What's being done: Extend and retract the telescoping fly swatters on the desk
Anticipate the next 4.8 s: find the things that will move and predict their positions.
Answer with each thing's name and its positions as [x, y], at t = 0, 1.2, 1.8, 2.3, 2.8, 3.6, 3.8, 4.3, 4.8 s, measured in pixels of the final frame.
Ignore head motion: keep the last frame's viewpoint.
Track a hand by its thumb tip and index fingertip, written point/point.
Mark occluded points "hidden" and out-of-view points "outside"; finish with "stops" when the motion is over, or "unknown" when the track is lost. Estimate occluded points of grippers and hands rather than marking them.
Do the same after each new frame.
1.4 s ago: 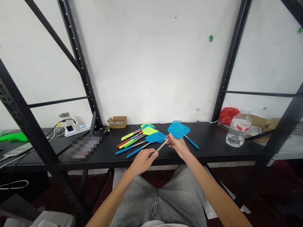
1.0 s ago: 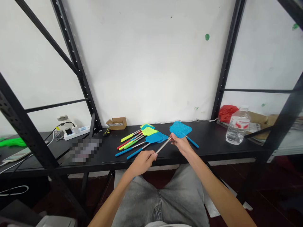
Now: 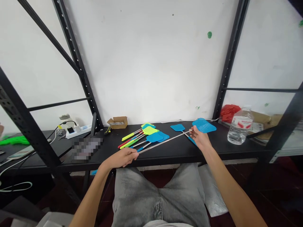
left hand: [140, 154]/[134, 161] [141, 153]/[137, 160] [146, 152]/[142, 158] [137, 155]/[134, 162] [131, 155]/[127, 161] [133, 154]/[130, 161] [131, 155]/[127, 160] [130, 153]/[127, 157] [130, 152]/[129, 154]
right hand: [192, 125]/[193, 128] [194, 124]/[191, 124] [182, 127]/[180, 132] [196, 124]/[195, 128] [198, 126]/[195, 127] [189, 125]/[188, 129] [193, 124]/[192, 127] [201, 125]/[198, 127] [201, 124]/[198, 129]

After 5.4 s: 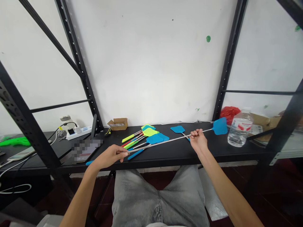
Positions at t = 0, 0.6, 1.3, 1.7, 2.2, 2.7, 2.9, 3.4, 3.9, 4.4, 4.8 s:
blue telescoping fly swatter: [159, 143] [159, 145] [162, 143] [166, 143] [164, 143] [172, 141] [174, 140] [168, 142] [169, 138] [178, 131] [178, 134]
left hand: [130, 153]/[126, 160] [136, 155]/[132, 164] [141, 153]/[140, 155] [132, 154]/[130, 157] [139, 151]/[137, 159] [140, 154]/[138, 158] [136, 149]/[136, 154] [145, 148]/[145, 157] [157, 149]/[157, 158] [154, 156]/[154, 158] [147, 155]/[148, 152]
right hand: [201, 126]/[198, 131] [193, 126]/[191, 132] [194, 127]/[190, 127] [208, 128]/[202, 127] [194, 128]/[189, 132] [207, 127]/[202, 126] [207, 126]/[202, 128] [191, 127]/[185, 133] [168, 135]/[164, 138] [175, 138]/[176, 139] [181, 137]/[181, 133]

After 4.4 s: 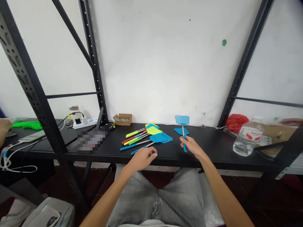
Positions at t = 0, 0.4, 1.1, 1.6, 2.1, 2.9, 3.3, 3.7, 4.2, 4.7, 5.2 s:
blue telescoping fly swatter: [151, 144] [151, 144] [147, 144] [145, 145] [142, 145] [152, 146] stops
left hand: [157, 154]/[157, 156] [150, 152]/[150, 150] [141, 149]/[146, 149] [138, 148]/[143, 147] [137, 146]/[142, 146] [145, 149]/[152, 145] [151, 150]/[152, 147] stops
right hand: [179, 138]/[180, 140] [185, 139]/[185, 135] [185, 138]/[185, 135] [184, 138]/[183, 135] [181, 138]/[179, 136] [173, 141]/[173, 134] [173, 142]/[170, 140] stops

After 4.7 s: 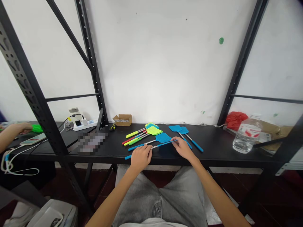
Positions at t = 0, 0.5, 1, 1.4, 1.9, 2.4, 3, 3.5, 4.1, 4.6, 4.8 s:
blue telescoping fly swatter: [152, 147] [153, 147] [152, 147] [153, 143] [164, 152] [165, 151] [176, 154] [178, 158] [165, 156] [170, 156] [167, 155]
left hand: [151, 150]/[152, 148] [151, 150]/[152, 148] [151, 150]/[152, 148] [152, 146]/[154, 144] [167, 151]/[168, 154] [169, 150]/[169, 156] [177, 156]/[178, 163] [178, 165]/[177, 172] [169, 151]/[168, 162] [171, 155]/[167, 166] [167, 155]/[164, 165]
right hand: [172, 141]/[171, 142] [171, 142]/[171, 141] [171, 142]/[171, 141] [171, 141]/[171, 135] [163, 141]/[158, 146] [167, 138]/[165, 145] [182, 131]/[181, 136] [187, 128]/[186, 133] [171, 136]/[170, 143] [181, 131]/[181, 136] [181, 131]/[180, 136]

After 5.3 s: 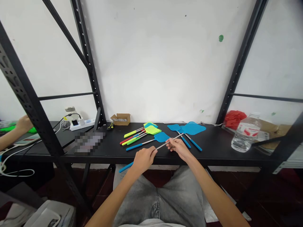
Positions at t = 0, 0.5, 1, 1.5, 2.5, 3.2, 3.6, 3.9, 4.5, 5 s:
left hand: [156, 151]/[154, 154] [154, 150]/[152, 158] [146, 148]/[144, 155] [147, 149]/[145, 153] stops
right hand: [169, 138]/[166, 143] [171, 135]/[169, 140] [176, 133]/[173, 137] [172, 135]/[171, 138] [170, 137]/[170, 138] stops

